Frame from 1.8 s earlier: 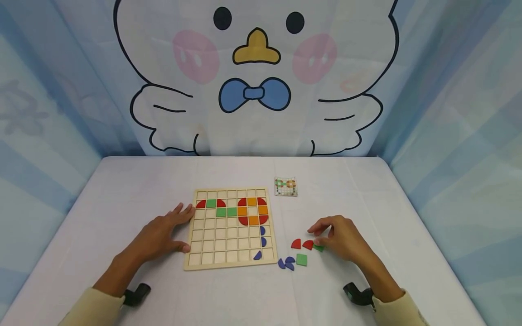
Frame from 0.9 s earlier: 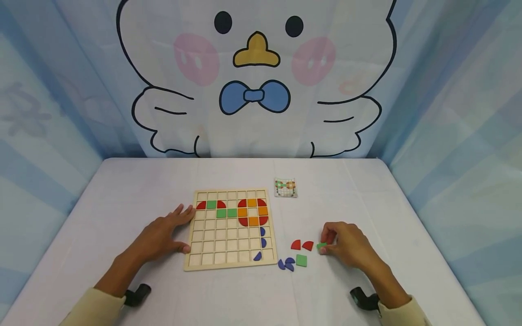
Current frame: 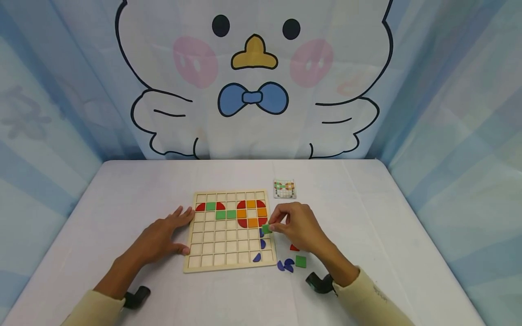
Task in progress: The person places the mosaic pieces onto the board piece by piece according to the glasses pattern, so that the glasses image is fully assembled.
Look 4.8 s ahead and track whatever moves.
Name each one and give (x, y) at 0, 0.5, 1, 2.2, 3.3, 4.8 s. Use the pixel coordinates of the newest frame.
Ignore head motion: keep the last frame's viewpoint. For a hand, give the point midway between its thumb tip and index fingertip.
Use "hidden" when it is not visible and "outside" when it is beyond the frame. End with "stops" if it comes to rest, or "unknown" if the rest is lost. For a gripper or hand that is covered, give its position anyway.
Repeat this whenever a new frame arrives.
green square tile: (267, 229) (227, 219) (204, 213) (199, 216) stops
red quarter-circle tile: (294, 248) (294, 248) (294, 248) (294, 248) (294, 248) (265, 235)
right hand: (271, 226) (231, 216) (208, 210) (210, 215) (287, 236) (263, 234)

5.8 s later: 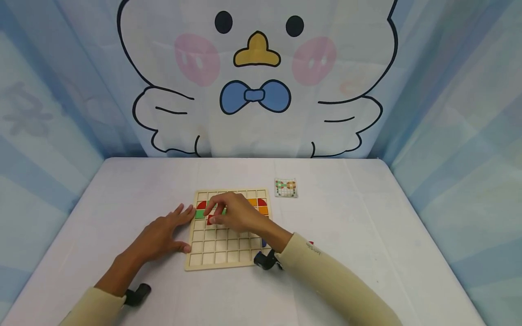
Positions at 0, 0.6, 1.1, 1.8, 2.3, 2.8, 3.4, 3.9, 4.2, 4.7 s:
red quarter-circle tile: (210, 220) (201, 219) stops
green square tile: (301, 262) (301, 262) (301, 262) (301, 262) (301, 262) (301, 262) (301, 262) (299, 260) (297, 258) (280, 245)
right hand: (211, 217) (204, 217) (204, 220) (206, 219) (224, 218) (263, 225) (297, 252) (303, 262) (300, 257) (284, 242)

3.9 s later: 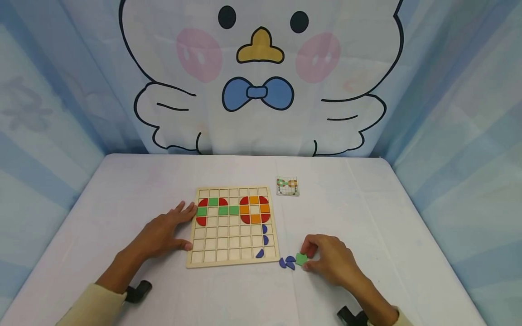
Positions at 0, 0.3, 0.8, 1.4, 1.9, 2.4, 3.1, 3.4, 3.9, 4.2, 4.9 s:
green square tile: (301, 259) (298, 257) (282, 244) (251, 233) (223, 222) (212, 220) stops
right hand: (304, 261) (302, 256) (286, 241) (255, 232) (228, 220) (217, 217) (218, 216) (233, 213) (271, 219) (292, 230) (310, 246)

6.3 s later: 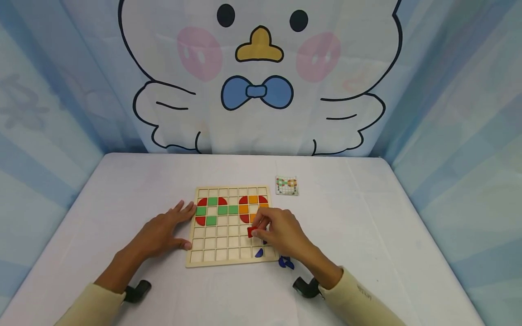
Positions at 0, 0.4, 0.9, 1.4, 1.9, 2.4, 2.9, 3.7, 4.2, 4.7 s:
red quarter-circle tile: (252, 232) (230, 224) (221, 220) stops
blue semicircle tile: (285, 258) (285, 258) (285, 258) (285, 258) (285, 258) (285, 258) (285, 256) (285, 254) (266, 241) (229, 235)
right hand: (255, 231) (235, 221) (227, 218) (225, 217) (246, 222) (277, 234) (285, 256) (287, 254) (265, 238) (230, 231)

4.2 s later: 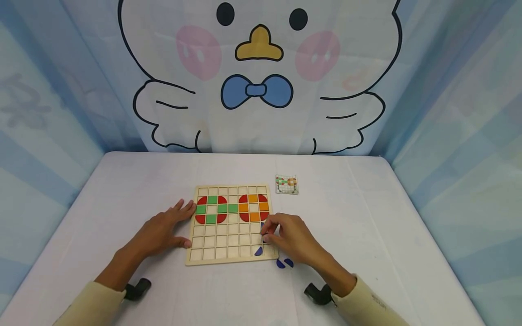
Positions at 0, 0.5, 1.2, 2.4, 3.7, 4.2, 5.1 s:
blue semicircle tile: (265, 240) (229, 234) (201, 228) stops
blue semicircle tile: (280, 264) (280, 264) (280, 264) (280, 264) (282, 262) (267, 261) (214, 244)
right hand: (264, 236) (230, 230) (202, 224) (233, 230) (283, 263) (269, 262) (216, 242)

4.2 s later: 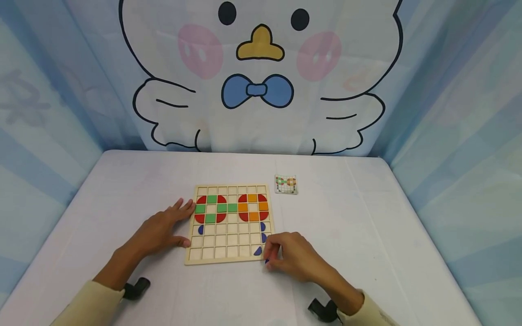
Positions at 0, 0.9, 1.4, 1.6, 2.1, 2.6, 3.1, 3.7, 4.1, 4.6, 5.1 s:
blue semicircle tile: (267, 261) (213, 244) (199, 241) stops
blue semicircle tile: hidden hidden hidden hidden hidden hidden hidden (292, 263) (288, 264) (268, 264) (249, 262)
right hand: (268, 261) (215, 242) (199, 237) (200, 238) (209, 237) (233, 242) (267, 251) (292, 265) (288, 267) (271, 265) (250, 263)

